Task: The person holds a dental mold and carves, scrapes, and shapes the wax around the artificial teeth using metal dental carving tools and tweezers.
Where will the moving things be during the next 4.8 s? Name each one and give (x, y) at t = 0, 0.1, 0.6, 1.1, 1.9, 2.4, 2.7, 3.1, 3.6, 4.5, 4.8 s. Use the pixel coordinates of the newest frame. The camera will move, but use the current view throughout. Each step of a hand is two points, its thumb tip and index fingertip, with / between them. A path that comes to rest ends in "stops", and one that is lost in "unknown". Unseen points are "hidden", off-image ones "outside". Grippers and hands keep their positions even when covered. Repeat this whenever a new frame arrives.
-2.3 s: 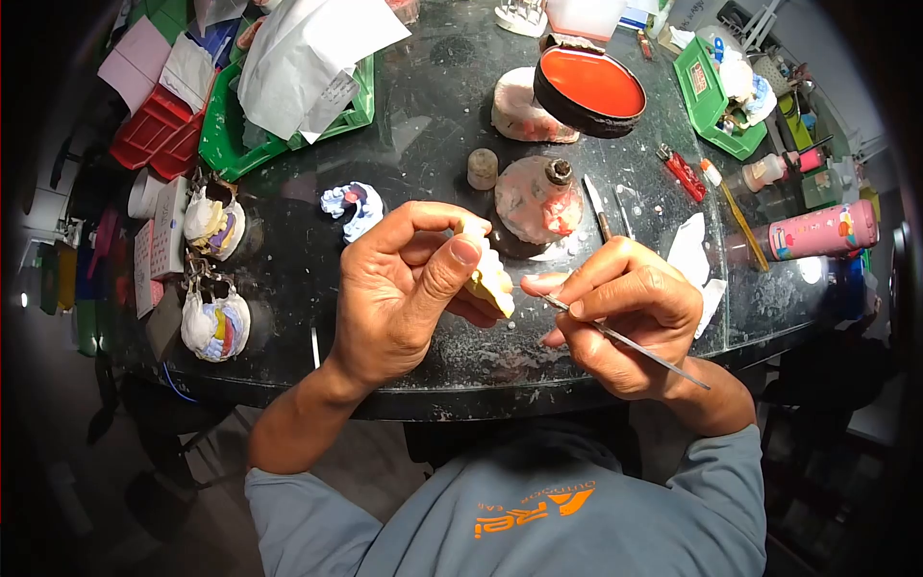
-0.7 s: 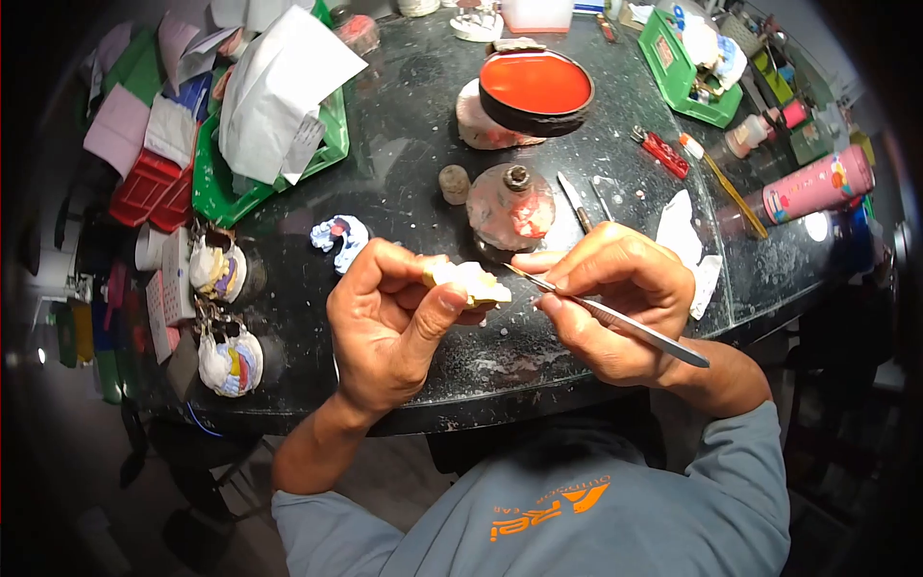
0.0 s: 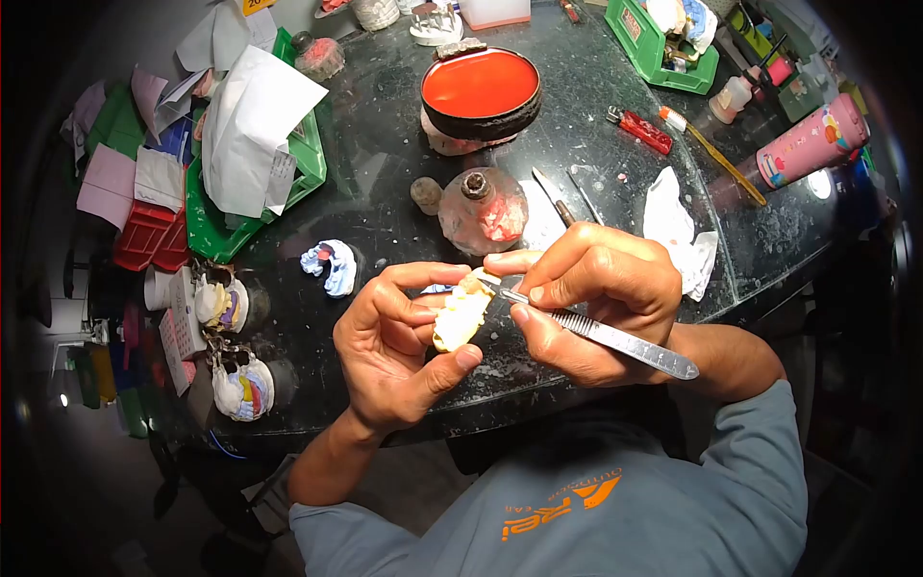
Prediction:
flat-handled metal scalpel: (588, 327) (589, 329) (582, 330) (581, 331) (585, 318) (585, 325) (586, 337) (581, 348) (584, 239) (558, 347) (557, 347)
left hand: (475, 358)/(424, 319) (478, 360)/(424, 321) (478, 360)/(424, 325) (478, 364)/(423, 325) (421, 313)/(414, 299) (461, 353)/(422, 312) (478, 369)/(431, 323) (475, 362)/(423, 311) (480, 352)/(426, 292) (479, 358)/(432, 249) (482, 358)/(433, 253)
right hand: (521, 311)/(546, 306) (519, 311)/(544, 306) (517, 314)/(539, 311) (520, 313)/(538, 310) (524, 298)/(538, 291) (521, 301)/(534, 293) (520, 314)/(531, 303) (518, 322)/(522, 311) (518, 219)/(527, 202) (496, 331)/(503, 316) (496, 335)/(501, 315)

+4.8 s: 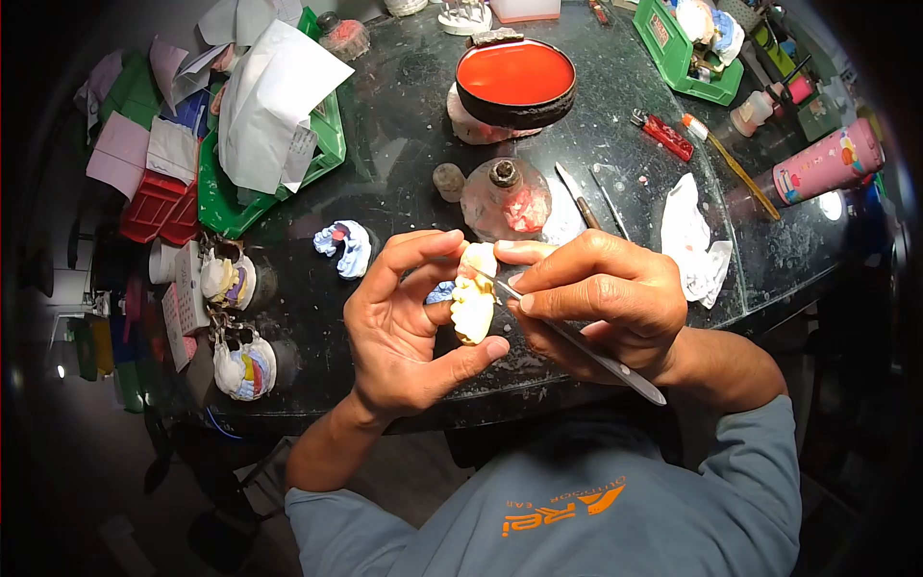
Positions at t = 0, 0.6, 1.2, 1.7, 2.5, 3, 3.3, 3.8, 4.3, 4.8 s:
yellow dental mold with wax and teeth: (475, 293) (472, 294) (464, 292) (454, 286) (375, 221) (370, 206) (410, 230) (453, 259) (474, 280) (478, 290)
flat-handled metal scalpel: (578, 340) (571, 341) (574, 338) (593, 335) (651, 212) (641, 201) (631, 228) (617, 254) (586, 321) (571, 332)
left hand: (498, 348)/(457, 237) (496, 350)/(458, 238) (479, 337)/(447, 230) (463, 316)/(422, 278) (345, 235)/(360, 220) (346, 225)/(352, 210) (401, 248)/(389, 231) (454, 282)/(419, 266) (489, 312)/(443, 289) (499, 325)/(448, 304)
right hand: (516, 325)/(525, 304) (525, 325)/(522, 307) (523, 318)/(524, 307) (533, 308)/(538, 279) (589, 261)/(582, 236) (584, 240)/(576, 214) (570, 236)/(568, 213) (548, 219)/(563, 201) (527, 293)/(531, 277) (524, 316)/(526, 302)

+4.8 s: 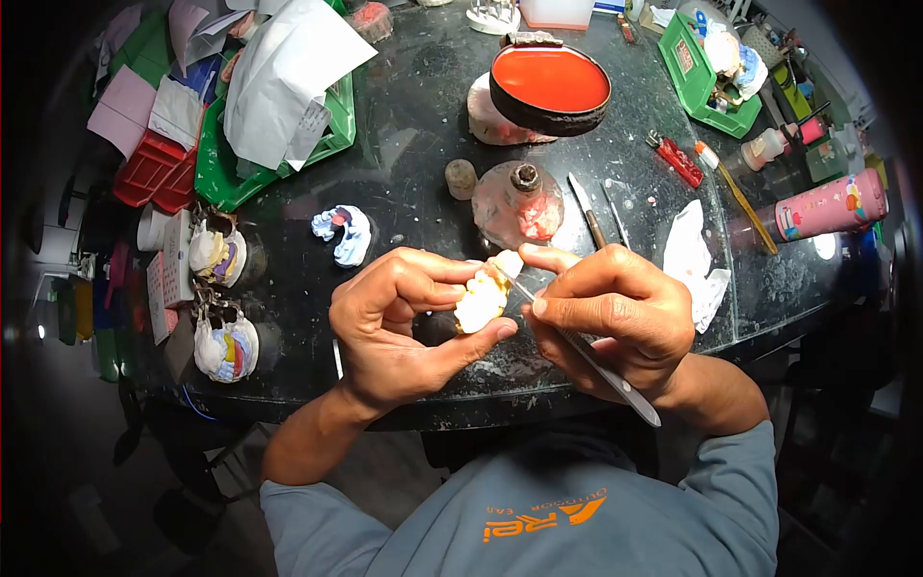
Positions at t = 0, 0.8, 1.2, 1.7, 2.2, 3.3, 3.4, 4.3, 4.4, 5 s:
yellow dental mold with wax and teeth: (486, 293) (482, 291) (478, 279) (484, 279) (478, 279) (477, 285) (477, 285) stops
flat-handled metal scalpel: (580, 345) (573, 349) (598, 338) (621, 260) (596, 331) (579, 342) (584, 339) (583, 334) (575, 336) (566, 346)
left hand: (502, 331)/(455, 304) (497, 330)/(451, 298) (484, 313)/(439, 264) (483, 309)/(436, 274) (487, 312)/(446, 285) (483, 318)/(445, 301) (483, 317)/(443, 302) (481, 306)/(448, 279) (480, 310)/(450, 281) (474, 311)/(449, 287)
right hand: (532, 324)/(539, 311) (533, 333)/(529, 316) (540, 308)/(548, 291) (565, 236)/(577, 212) (543, 292)/(550, 278) (530, 313)/(533, 299) (536, 303)/(541, 289) (536, 302)/(536, 289) (532, 309)/(529, 295) (534, 326)/(530, 304)

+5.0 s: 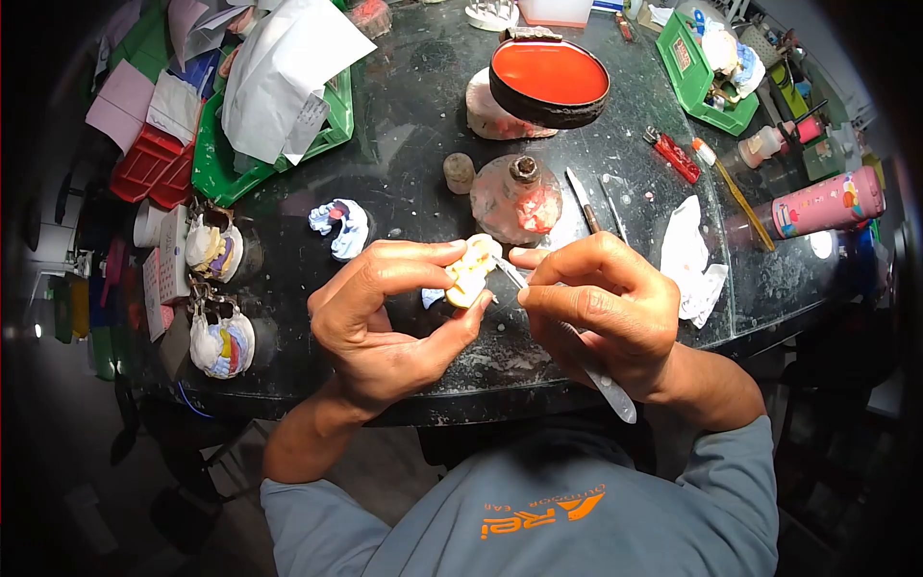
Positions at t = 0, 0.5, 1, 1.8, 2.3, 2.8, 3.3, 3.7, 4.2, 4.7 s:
yellow dental mold with wax and teeth: (473, 270) (473, 271) (459, 254) (459, 263) (457, 265) (456, 266) (451, 265) (450, 265) (469, 268) (473, 270)
flat-handled metal scalpel: (565, 338) (569, 334) (617, 252) (597, 326) (588, 334) (583, 334) (586, 338) (589, 342) (622, 241) (626, 270)
left hand: (472, 303)/(447, 278) (473, 304)/(447, 278) (450, 273)/(420, 231) (435, 268)/(445, 208) unknown
right hand: (533, 318)/(530, 295) (532, 316)/(530, 288) (561, 221)/(574, 196) (539, 308)/(548, 296) (534, 314)/(543, 309) (532, 317)/(535, 309) (534, 319)/(537, 311) (538, 314)/(544, 308) (563, 209)/(577, 188) (565, 234)/(578, 219)

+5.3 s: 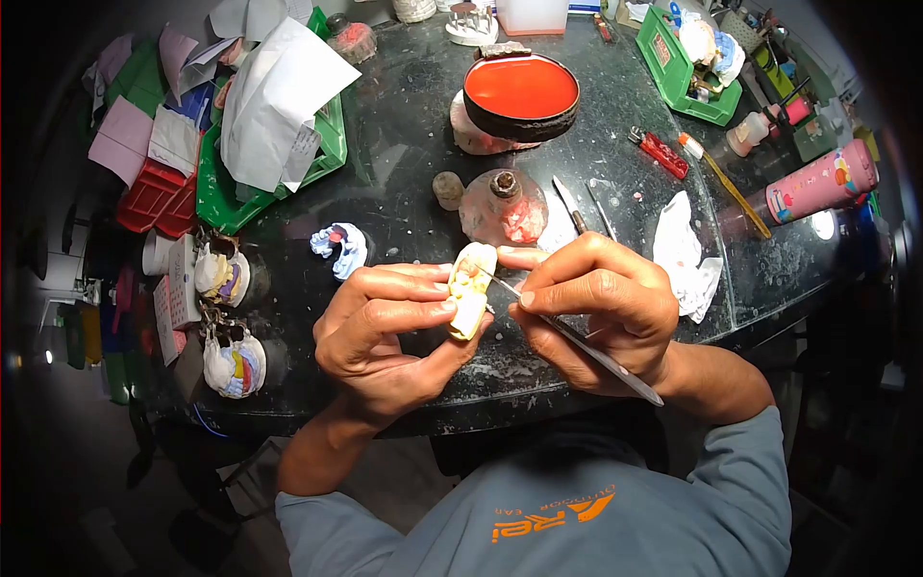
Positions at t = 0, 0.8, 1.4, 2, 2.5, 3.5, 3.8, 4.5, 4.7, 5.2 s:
yellow dental mold with wax and teeth: (470, 288) (467, 289) (459, 285) (456, 281) (453, 279) (452, 281) (454, 284) (458, 286) stops
flat-handled metal scalpel: (575, 339) (566, 344) (605, 288) (576, 291) (552, 338) (551, 338) (554, 334) (563, 343) (562, 344) (596, 302)
left hand: (481, 326)/(450, 314) (475, 326)/(457, 313) (456, 323)/(467, 321) (452, 319)/(460, 313) (456, 320)/(465, 304) (458, 321)/(466, 306) (459, 323)/(458, 307) (461, 319)/(450, 315) (459, 319)/(450, 317) (459, 321)/(452, 323)
right hand: (523, 311)/(527, 301) (517, 325)/(516, 310) (545, 253)/(554, 238) (543, 269)/(544, 246) (530, 309)/(520, 301) (528, 312)/(521, 302) (530, 307)/(522, 298) (522, 313)/(525, 301) (524, 314)/(530, 306) (535, 270)/(548, 253)

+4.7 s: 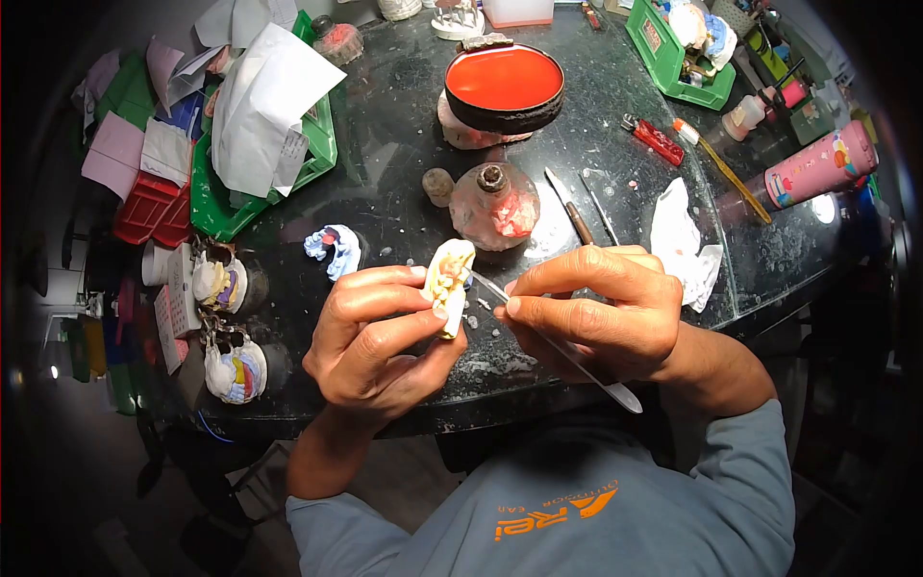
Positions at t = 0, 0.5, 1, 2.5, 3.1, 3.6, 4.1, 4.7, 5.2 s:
yellow dental mold with wax and teeth: (448, 284) (451, 287) (453, 285) (447, 281) (445, 280) (429, 269) (409, 255) (352, 262) (457, 377)
flat-handled metal scalpel: (555, 340) (589, 296) (588, 267) (563, 334) (609, 314) (641, 214) (602, 226) (599, 285) (599, 285)
left hand: (452, 318)/(439, 317) (452, 320)/(442, 322) (447, 311)/(429, 305) (442, 308)/(423, 307) (441, 308)/(411, 285) (430, 303)/(397, 274) (413, 284)/(381, 261) (370, 290)/(335, 279) (466, 391)/(437, 388)
right hand: (515, 311)/(520, 303) (525, 265)/(536, 247) (526, 231)/(539, 216) (523, 307)/(519, 300) (550, 262)/(559, 252) (596, 188)/(608, 173) (585, 201)/(582, 190) (613, 233)/(599, 221) unknown

